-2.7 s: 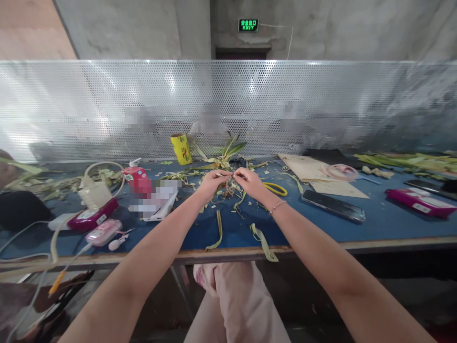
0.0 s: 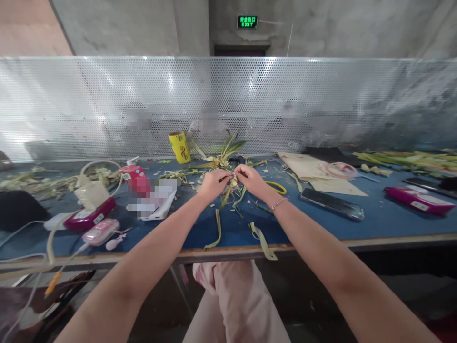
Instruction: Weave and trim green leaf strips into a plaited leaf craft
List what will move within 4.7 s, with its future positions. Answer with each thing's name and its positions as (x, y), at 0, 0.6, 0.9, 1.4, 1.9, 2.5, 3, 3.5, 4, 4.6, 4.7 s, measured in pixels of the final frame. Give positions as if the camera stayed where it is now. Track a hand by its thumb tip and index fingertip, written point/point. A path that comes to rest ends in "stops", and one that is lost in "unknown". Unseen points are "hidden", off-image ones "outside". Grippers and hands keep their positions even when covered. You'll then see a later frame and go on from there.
left hand: (233, 178)/(235, 180) (232, 179)/(235, 179) (231, 177)/(234, 180) (228, 178)/(230, 180) (223, 178)/(225, 179) (228, 179)/(226, 182) (232, 173)/(228, 183) (236, 176)/(227, 186) (230, 172)/(221, 183) (235, 177)/(226, 187) (235, 177)/(226, 188)
right hand: (234, 173)/(236, 178) (234, 173)/(237, 177) (234, 173)/(236, 178) (233, 175)/(234, 178) (239, 171)/(242, 170) (237, 169)/(237, 169) (236, 172)/(232, 173) (235, 175)/(230, 175) (240, 177)/(238, 180) stops

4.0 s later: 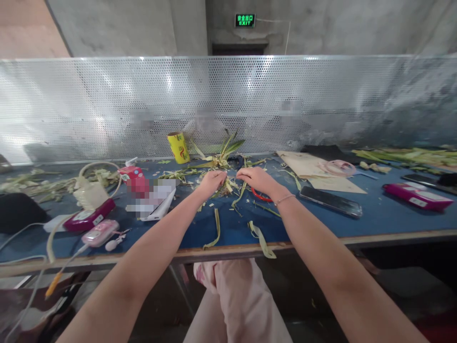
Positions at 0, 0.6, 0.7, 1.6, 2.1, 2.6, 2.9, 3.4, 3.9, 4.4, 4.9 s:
scissors with red and yellow handles: (257, 186) (257, 186) (257, 186) (257, 186) (257, 186) (257, 186) (257, 186) (253, 185) (249, 171) (233, 175) (231, 174)
small plaited green leaf piece: (228, 179) (234, 182) (234, 182) (233, 187) (221, 172) (218, 171) (217, 170) (209, 170) (206, 168) (200, 165) (206, 165)
left hand: (228, 171)/(219, 183) (233, 176)/(224, 187) (233, 176)/(224, 187) (231, 195)/(232, 186) (219, 176)/(222, 172) unknown
right hand: (238, 176)/(236, 180) (238, 172)/(237, 176) (237, 172)/(237, 177) (248, 183)/(249, 181) (313, 200)/(316, 192) (311, 199)/(317, 193) (273, 189)/(275, 184) (254, 185)/(261, 182) (248, 181)/(252, 170) (233, 182)/(231, 174) (230, 180)/(227, 177)

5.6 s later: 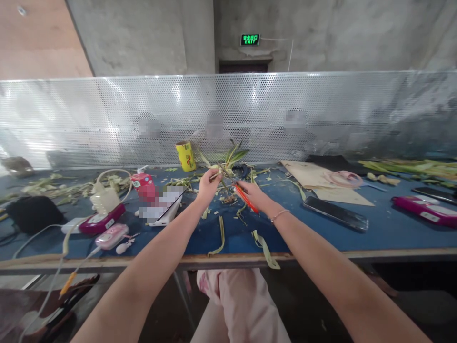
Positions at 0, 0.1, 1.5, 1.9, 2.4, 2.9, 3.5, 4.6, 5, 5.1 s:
scissors with red and yellow handles: (237, 187) (237, 187) (242, 184) (260, 175) (248, 180) (245, 183) stops
left hand: (222, 175)/(220, 172) (222, 175)/(220, 173) (225, 175)/(223, 174) (225, 175)/(223, 174) (223, 177)/(220, 173) (212, 180)/(211, 171) (211, 179)/(214, 170) (212, 179)/(219, 171) stops
right hand: (234, 190)/(232, 190) (234, 190)/(232, 190) (238, 185)/(240, 190) (253, 176)/(256, 175) (245, 187)/(246, 176) (244, 190)/(242, 177) (243, 191)/(242, 179) stops

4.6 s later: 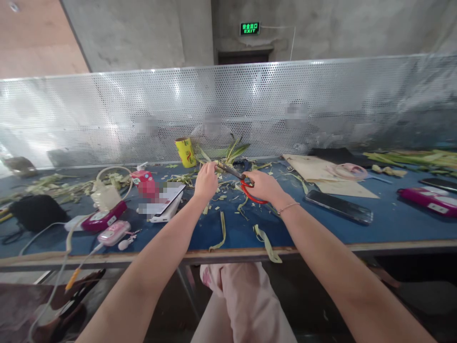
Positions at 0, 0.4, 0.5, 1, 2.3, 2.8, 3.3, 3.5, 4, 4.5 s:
right hand: (242, 186)/(242, 175) (242, 186)/(241, 176) (242, 186)/(241, 176) (244, 187)/(242, 177) (240, 185)/(245, 178) (241, 185)/(244, 178) (244, 185)/(243, 176) (243, 184)/(243, 177) (247, 180)/(251, 179) (246, 179)/(250, 177)

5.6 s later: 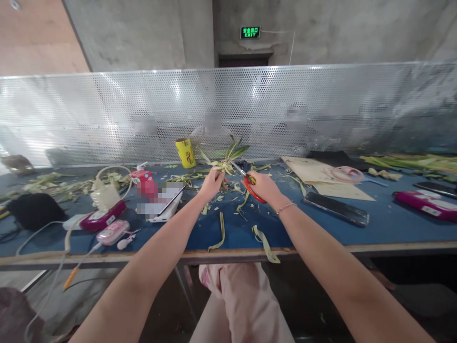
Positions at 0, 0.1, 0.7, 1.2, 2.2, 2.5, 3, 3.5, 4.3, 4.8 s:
small plaited green leaf piece: (220, 172) (220, 172) (222, 179) (227, 182) (228, 180) (226, 180) (217, 182) (217, 182) (214, 183) (214, 184)

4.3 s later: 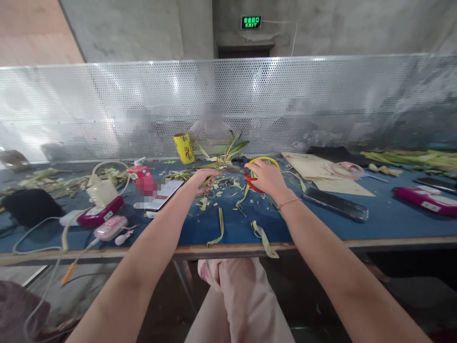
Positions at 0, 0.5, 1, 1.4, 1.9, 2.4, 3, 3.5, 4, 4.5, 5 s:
small plaited green leaf piece: (213, 179) (212, 179) (214, 179) (213, 179) (214, 180) (215, 180) (220, 173) (218, 169) (218, 167) (221, 169) (232, 177)
left hand: (221, 173)/(220, 175) (221, 175)/(221, 175) (221, 174)/(221, 175) (221, 173)/(221, 175) (222, 175)/(222, 176) (223, 176)/(222, 177) (226, 170)/(225, 173) (224, 170)/(217, 170) (225, 171)/(216, 171) (226, 173)/(219, 172) (232, 182)/(231, 180)
right hand: (250, 177)/(245, 166) (249, 176)/(244, 166) (252, 176)/(246, 167) (251, 179)/(245, 169) (248, 180)/(243, 169) (249, 179)/(244, 170) (254, 173)/(252, 166) (250, 175)/(247, 169) (247, 176)/(245, 167) (246, 175)/(247, 168) (236, 177)/(243, 162)

